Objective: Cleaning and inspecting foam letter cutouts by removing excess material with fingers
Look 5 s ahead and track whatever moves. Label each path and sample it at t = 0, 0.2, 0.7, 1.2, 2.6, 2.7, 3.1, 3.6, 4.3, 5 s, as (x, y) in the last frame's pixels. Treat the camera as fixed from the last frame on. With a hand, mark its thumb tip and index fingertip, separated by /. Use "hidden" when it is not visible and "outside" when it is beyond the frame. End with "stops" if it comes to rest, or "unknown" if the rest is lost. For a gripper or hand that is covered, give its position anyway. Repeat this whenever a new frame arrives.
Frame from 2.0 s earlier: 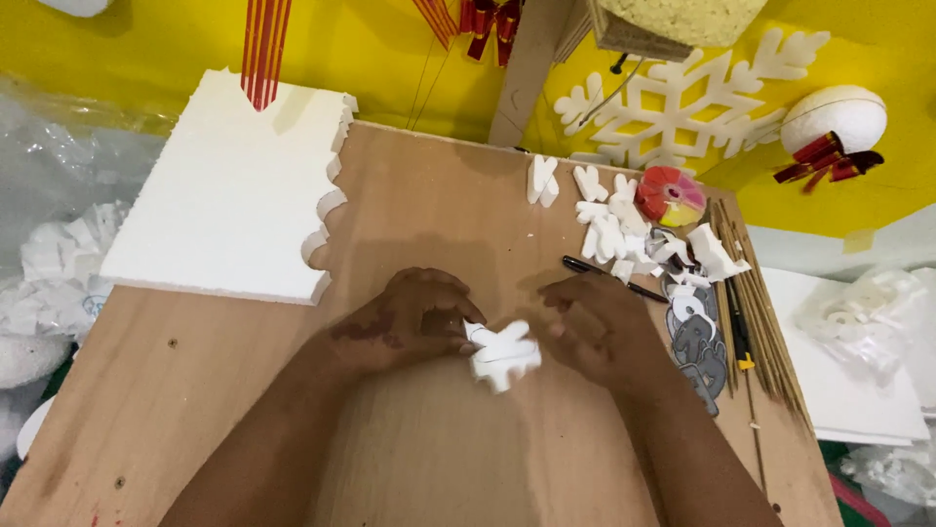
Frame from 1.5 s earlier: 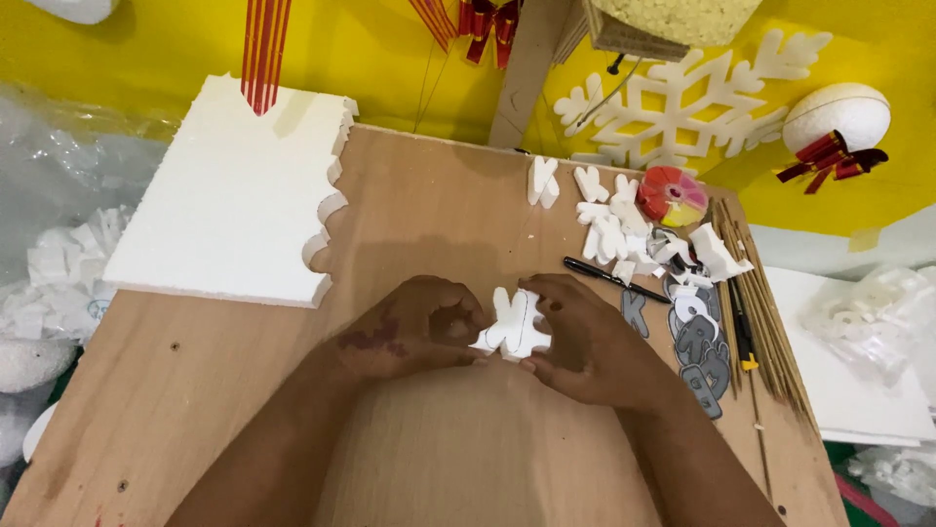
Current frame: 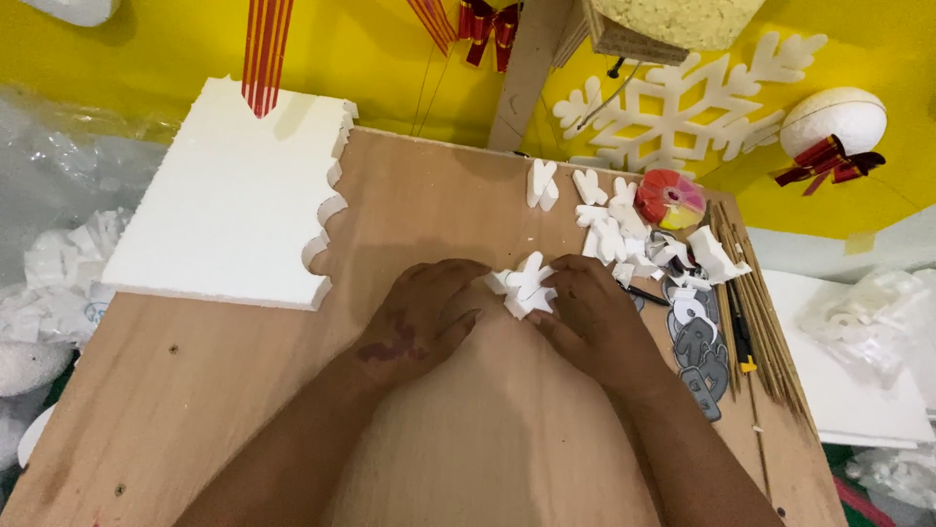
white foam letter K cutout with pen outline: (524, 285) (524, 280) (529, 271) (529, 265) (526, 260) stops
left hand: (474, 312)/(486, 274) (475, 313)/(489, 281) (479, 321)/(487, 282) (482, 328)/(492, 284) (491, 321)/(497, 274) stops
right hand: (533, 307)/(545, 291) (527, 316)/(538, 279) (532, 296)/(542, 264) (531, 288)/(541, 255) (527, 282)/(538, 250) stops

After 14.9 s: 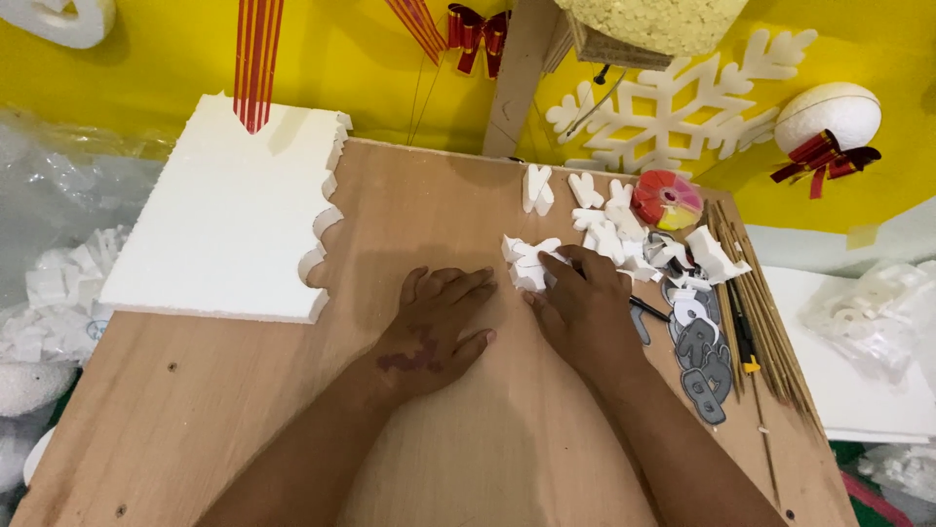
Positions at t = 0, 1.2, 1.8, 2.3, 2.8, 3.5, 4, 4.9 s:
white foam letter K cutout with pen outline: (528, 263) (555, 255) (523, 324) (551, 337) (548, 362) (528, 324) (524, 323) (520, 316)
small white foam offcut: hidden hidden hidden (476, 375) (476, 415) stops
left hand: (485, 330)/(493, 292) (481, 322)/(486, 286) (499, 335)/(500, 298) (493, 348)/(503, 320) (507, 359)/(519, 330) (482, 315)/(506, 295) (483, 318)/(500, 299) (507, 352)/(500, 276)
right hand: (535, 293)/(544, 256) (548, 283)/(571, 249) (538, 354)/(531, 302) (592, 332)/(547, 328) (574, 312)/(533, 337) (525, 367)/(545, 299) (513, 363)/(547, 304) (540, 339)/(555, 278)

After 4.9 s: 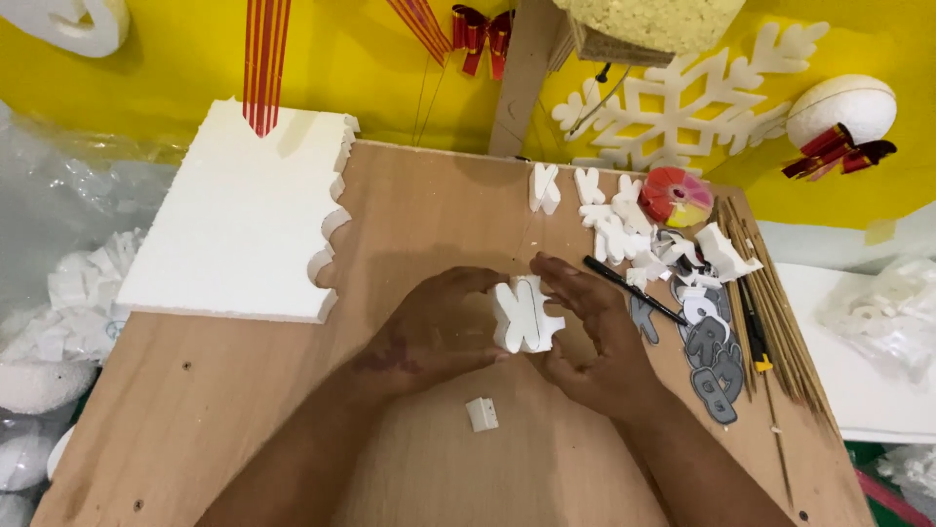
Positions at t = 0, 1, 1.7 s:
white foam letter K cutout with pen outline: (525, 315) (501, 308) (448, 262)
left hand: (512, 352)/(505, 275) (493, 345)/(480, 281) (450, 296)/(427, 253)
right hand: (546, 338)/(560, 277) (524, 346)/(537, 282) (494, 407)/(475, 382)

